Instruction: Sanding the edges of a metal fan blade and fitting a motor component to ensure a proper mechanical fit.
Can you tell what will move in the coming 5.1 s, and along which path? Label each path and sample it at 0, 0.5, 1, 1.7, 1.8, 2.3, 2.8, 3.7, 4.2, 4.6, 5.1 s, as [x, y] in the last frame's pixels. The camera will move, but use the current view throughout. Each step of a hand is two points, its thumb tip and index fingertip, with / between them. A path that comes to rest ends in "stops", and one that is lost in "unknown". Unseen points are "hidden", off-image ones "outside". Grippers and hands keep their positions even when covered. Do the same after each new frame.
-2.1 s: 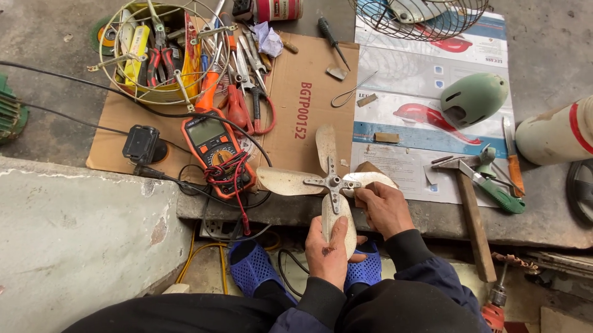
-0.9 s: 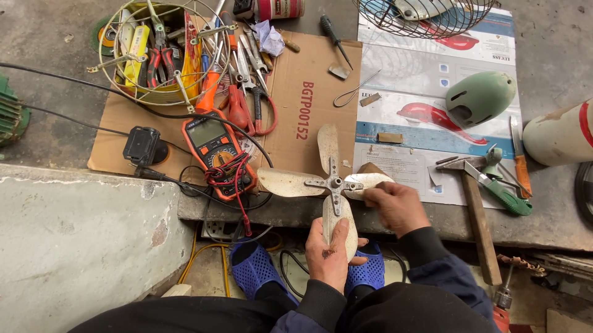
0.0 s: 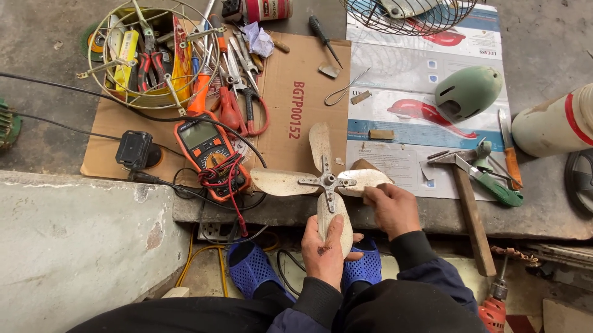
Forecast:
four-bladed metal fan blade: [328, 181] [329, 181] [328, 180] [330, 182] [334, 183] [335, 186] [326, 194] [326, 193] [327, 192] [323, 190] [318, 183]
small brown piece of sandpaper: [369, 196] [355, 198] [350, 197] [377, 199] [367, 196] [369, 197] [362, 204] [386, 202] [357, 202] [369, 203] [411, 200]
left hand: [339, 217]/[335, 213] [341, 217]/[336, 212] [339, 217]/[334, 211] [340, 218]/[336, 213] [344, 219]/[339, 213] [348, 222]/[341, 214] [338, 232]/[334, 224] [339, 229]/[336, 224] [341, 229]/[337, 221] [337, 229]/[333, 222] [330, 223]/[323, 218]
right hand: [370, 190]/[369, 197] [357, 192]/[358, 203] [350, 191]/[349, 200] [372, 195]/[369, 209] [359, 194]/[357, 207] [357, 196]/[355, 212] [348, 201]/[347, 218] [376, 197]/[373, 208] [344, 202]/[342, 209] [354, 200]/[352, 211] [389, 197]/[384, 208]

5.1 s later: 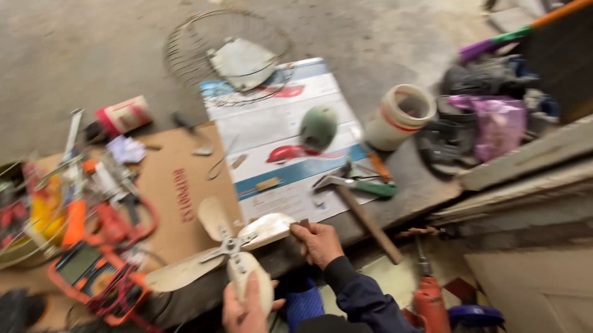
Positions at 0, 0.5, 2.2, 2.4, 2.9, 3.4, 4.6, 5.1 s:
four-bladed metal fan blade: [231, 246] [225, 231] [242, 246] stops
small metal motor component with black knob: hidden hidden [458, 224] [299, 299] [277, 302] [286, 300] [304, 299] [298, 297]
left hand: [252, 277]/[249, 274] [243, 257]/[243, 256] [323, 302]/[308, 262] [307, 315]/[294, 265] [256, 294]/[279, 288] [264, 293]/[294, 279] [273, 289]/[309, 293] [280, 288]/[298, 292]
right hand: [294, 229]/[296, 240] [392, 272]/[392, 279] [449, 254]/[460, 221] [311, 321]/[308, 276] [293, 326]/[283, 292] [302, 325]/[295, 296] [319, 313]/[316, 301] [309, 324]/[306, 289]

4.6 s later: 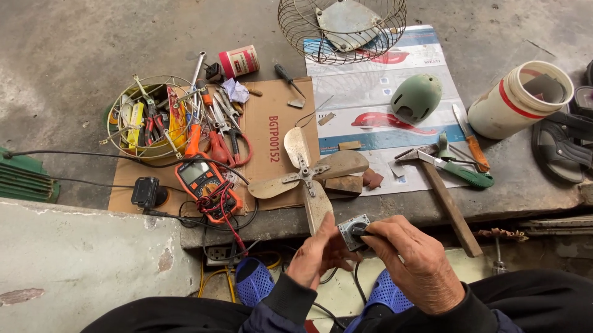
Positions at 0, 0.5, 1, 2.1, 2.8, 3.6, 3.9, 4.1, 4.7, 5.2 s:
small metal motor component with black knob: [355, 232] [347, 232] [343, 233] [346, 220] [349, 220] [350, 222] [375, 224] outside [527, 261] [528, 266]
left hand: [327, 216]/[357, 234] [332, 221]/[347, 231] [325, 221]/[339, 221] [331, 227]/[339, 202] [331, 225]/[343, 203] [332, 225]/[344, 204] [346, 220]/[366, 215] [333, 212]/[330, 193] [263, 212]/[267, 210] [276, 216]/[280, 218]
right hand: [367, 244]/[368, 231] [354, 255]/[359, 223] [353, 253]/[347, 227] [341, 228]/[358, 220] [343, 228]/[360, 218] [344, 233]/[359, 214] [378, 238]/[395, 203] [560, 225]/outside [522, 267]/[536, 255] [523, 277]/[540, 268]

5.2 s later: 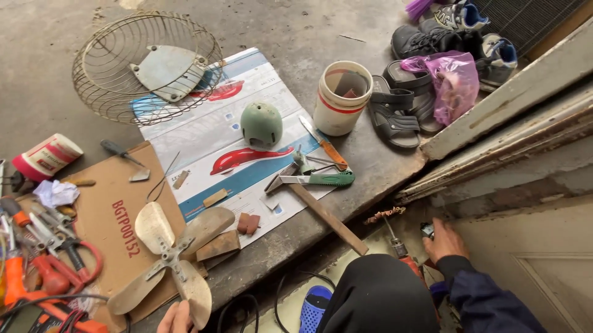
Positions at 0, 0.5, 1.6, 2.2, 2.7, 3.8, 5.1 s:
four-bladed metal fan blade: [170, 257] [142, 316] [19, 314] [105, 307] [138, 287] [143, 281] [142, 279]
small brown piece of sandpaper: [248, 224] [248, 224] [255, 238] [260, 245] [252, 255] [257, 252] [262, 257]
small metal motor component with black knob: [428, 230] [433, 243] stops
left hand: [185, 306]/[192, 303] [198, 307]/[203, 292] [123, 311]/[117, 298] [161, 320]/[171, 303] [185, 295]/[161, 279] [192, 280]/[169, 262] [189, 280]/[164, 261]
right hand: [429, 241]/[437, 226] [408, 288]/[401, 271] [258, 234]/[267, 220] [263, 234]/[266, 230] [245, 253]/[259, 252] [251, 250]/[265, 255] [253, 254]/[263, 261]

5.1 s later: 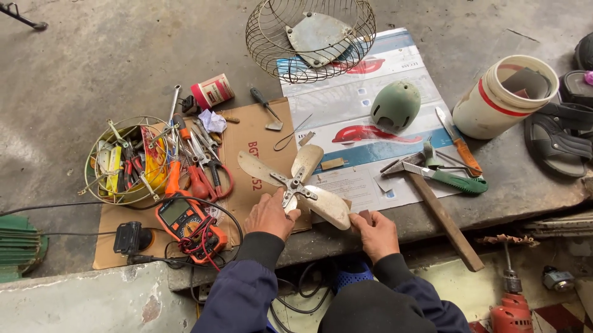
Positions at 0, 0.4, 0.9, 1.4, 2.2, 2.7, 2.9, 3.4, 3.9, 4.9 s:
four-bladed metal fan blade: [295, 185] [293, 185] [306, 191] [309, 189] [311, 188] [313, 187] stops
small brown piece of sandpaper: [362, 217] [360, 212] [358, 212] [364, 209] [356, 218] [348, 198] [355, 207] [348, 200] [335, 187] [355, 198]
left hand: [298, 212]/[279, 190] [298, 212]/[280, 190] [300, 215]/[296, 191] [304, 215]/[297, 190] [306, 212]/[299, 188] stops
right hand: [351, 214]/[357, 223] [350, 213]/[359, 224] [345, 215]/[361, 223] [348, 212]/[364, 220] [338, 215]/[359, 216] [335, 199]/[357, 189] [335, 204]/[360, 186] [331, 200]/[359, 178] [322, 190]/[356, 164] [338, 198]/[373, 173]

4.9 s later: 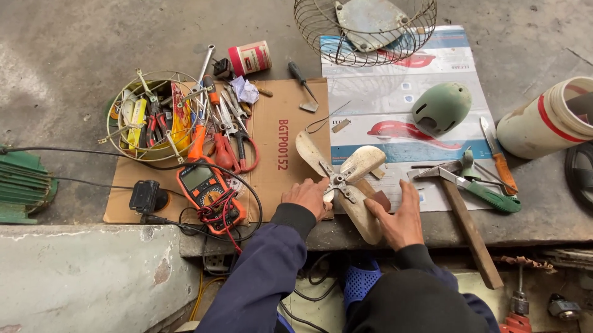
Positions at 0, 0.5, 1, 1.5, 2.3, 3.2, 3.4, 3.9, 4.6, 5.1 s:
small brown piece of sandpaper: [379, 202] [381, 214] [371, 197] [383, 212] [386, 205] [394, 220] [395, 217] [390, 218] [386, 223] [388, 222]
left hand: [330, 207]/[324, 182] [330, 204]/[325, 181] [326, 199]/[324, 186] [319, 189]/[322, 186] [318, 185]/[321, 185] [321, 186]/[325, 183] stops
right hand: [362, 199]/[400, 180] [364, 213]/[401, 193] [354, 202]/[390, 178] [365, 211]/[398, 188] [371, 205]/[403, 185] [379, 221]/[401, 218] [380, 218]/[396, 220] [379, 219]/[389, 226] stops

